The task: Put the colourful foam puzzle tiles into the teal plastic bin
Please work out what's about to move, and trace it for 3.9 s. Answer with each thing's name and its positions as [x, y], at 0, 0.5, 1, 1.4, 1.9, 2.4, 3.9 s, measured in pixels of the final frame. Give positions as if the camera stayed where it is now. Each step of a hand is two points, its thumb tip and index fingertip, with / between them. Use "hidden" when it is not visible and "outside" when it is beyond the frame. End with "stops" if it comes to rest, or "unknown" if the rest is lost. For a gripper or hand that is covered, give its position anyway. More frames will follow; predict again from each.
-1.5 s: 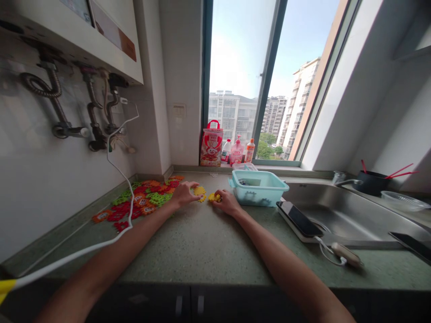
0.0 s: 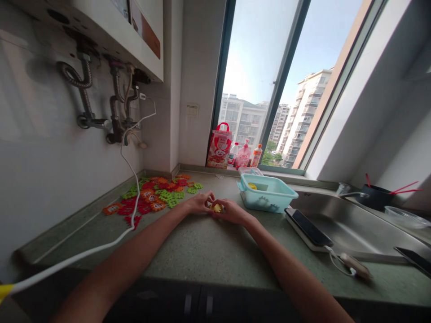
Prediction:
yellow foam tile stack: [217, 208] [224, 195] [245, 192] [262, 190] stops
bunch of green foam tiles: [170, 196] [170, 196] [170, 196] [170, 196] [170, 196] [170, 196] [204, 207]
left hand: [214, 215]/[213, 202] [212, 216]/[211, 204] [201, 200]/[200, 197] [145, 189]/[147, 188] [152, 198]/[140, 199] [162, 199]/[158, 195] [196, 216]/[203, 214]
right hand: [214, 216]/[212, 208] [225, 201]/[221, 196] [255, 180]/[258, 177] [219, 209]/[215, 205] [198, 229]/[192, 218] [195, 236]/[188, 215] [213, 207]/[209, 202]

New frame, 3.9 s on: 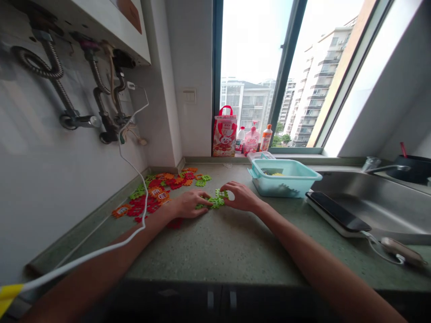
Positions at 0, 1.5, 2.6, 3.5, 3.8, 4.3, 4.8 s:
bunch of green foam tiles: [215, 200] [212, 202] [205, 203] [214, 201] [217, 200] [207, 199] [216, 204]
left hand: [208, 210]/[215, 207] [203, 213]/[212, 207] [204, 214]/[204, 198] [194, 194]/[193, 193] [189, 204]/[189, 204] [196, 198]/[201, 197] [184, 203]/[176, 205]
right hand: [225, 199]/[220, 193] [224, 207]/[219, 202] [212, 211]/[210, 203] [215, 208]/[212, 199] [217, 206]/[216, 198] [206, 206]/[206, 197] [218, 212]/[213, 201]

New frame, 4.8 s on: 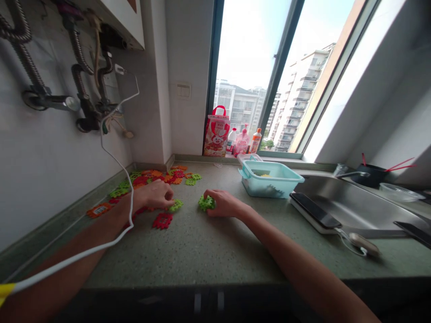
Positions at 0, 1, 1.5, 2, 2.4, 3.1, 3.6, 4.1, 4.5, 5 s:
bunch of green foam tiles: [206, 204] [207, 205] [212, 195] [263, 165] [262, 173] [262, 173] [262, 173] [262, 173] [262, 173] hidden
small stack of green foam tiles: hidden hidden hidden [209, 201] [209, 201] [210, 202] [212, 201] [209, 204] [213, 203] [260, 163]
left hand: [173, 202]/[164, 204] [187, 192]/[187, 185] [188, 194]/[187, 183] [202, 181]/[200, 177] [203, 194]/[206, 188] [201, 205]/[208, 197] [193, 203]/[192, 203] [188, 193]/[190, 194] [172, 173]/[176, 169] [178, 174]/[173, 164]
right hand: [208, 212]/[204, 200] [211, 214]/[205, 202] [217, 204]/[212, 193] [265, 168]/[270, 162] [221, 191]/[222, 186] [225, 198]/[222, 192] [217, 206]/[213, 199] [208, 212]/[209, 203] [216, 211]/[212, 203] [260, 166]/[259, 159]

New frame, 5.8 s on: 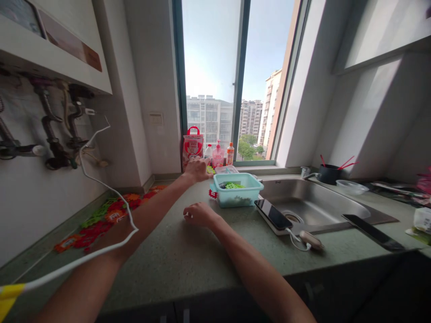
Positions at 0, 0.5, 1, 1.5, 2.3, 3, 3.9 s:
green foam tile: [210, 170] [233, 185] hidden hidden hidden hidden hidden
red foam tile: [213, 194] [206, 201] stops
green foam tiles: hidden hidden hidden hidden [150, 203] [163, 201] [152, 197]
bunch of green foam tiles: [98, 214] [98, 214] hidden hidden [125, 210] [132, 213] [130, 216]
left hand: [211, 174]/[210, 164] [184, 187]/[181, 184] [120, 210]/[120, 204] [117, 210]/[120, 201] [129, 213]/[130, 208] [94, 231]/[98, 224] [128, 210]/[130, 207]
right hand: [187, 217]/[184, 217] [191, 217]/[188, 217] [181, 218]/[181, 212] [152, 204]/[151, 199] [154, 207]/[154, 208] [169, 207]/[166, 208] [160, 194]/[158, 194]

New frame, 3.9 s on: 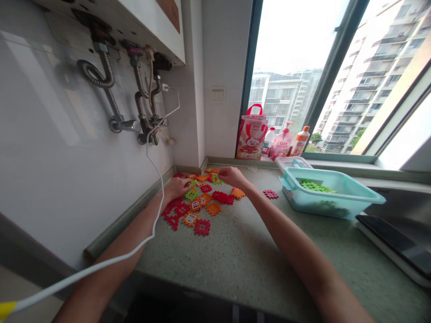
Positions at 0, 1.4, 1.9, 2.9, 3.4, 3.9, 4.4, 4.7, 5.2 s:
red foam tile: [271, 194] [271, 194] [271, 194] [271, 194] [269, 189] [267, 184] [266, 179] [257, 189] [267, 194]
green foam tiles: [215, 179] [197, 186] [339, 181] [331, 190] hidden hidden hidden hidden hidden
bunch of green foam tiles: [191, 192] [190, 188] [192, 183] [190, 179] [191, 171] [194, 162] [267, 163] [271, 156] [316, 183]
right hand: [221, 177]/[218, 177] [198, 189]/[193, 184] [343, 176]/[340, 173] [283, 195]/[277, 195] [277, 199]/[270, 199] [263, 211]/[258, 210] [270, 191]/[269, 185] [262, 194]/[262, 203] [262, 201]/[263, 207]

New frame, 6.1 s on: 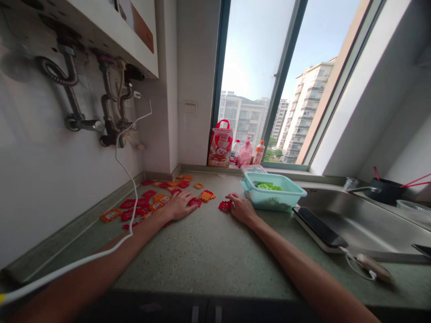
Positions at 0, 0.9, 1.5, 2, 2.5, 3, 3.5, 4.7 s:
red foam tile: [225, 206] [228, 200] [222, 206] [223, 202] [214, 208] [220, 211] [221, 210] [224, 209]
red foam tile: [195, 202] [220, 208] [218, 208] [215, 212] [213, 213] hidden hidden hidden
red foam tiles: hidden [178, 199] [178, 199] [178, 199] [182, 199] [185, 200] [186, 199] [187, 193]
left hand: [198, 206]/[197, 198] [210, 206]/[215, 197] [208, 205]/[208, 200] [213, 218]/[214, 202] [195, 205]/[194, 193] [181, 203]/[183, 198] [183, 205]/[181, 198] [190, 192]/[187, 190]
right hand: [233, 205]/[226, 199] [228, 203]/[226, 200] [220, 214]/[220, 209] [225, 209]/[221, 202] [217, 212]/[212, 205] [221, 217]/[218, 211] [223, 216]/[219, 210] [224, 215]/[221, 209]

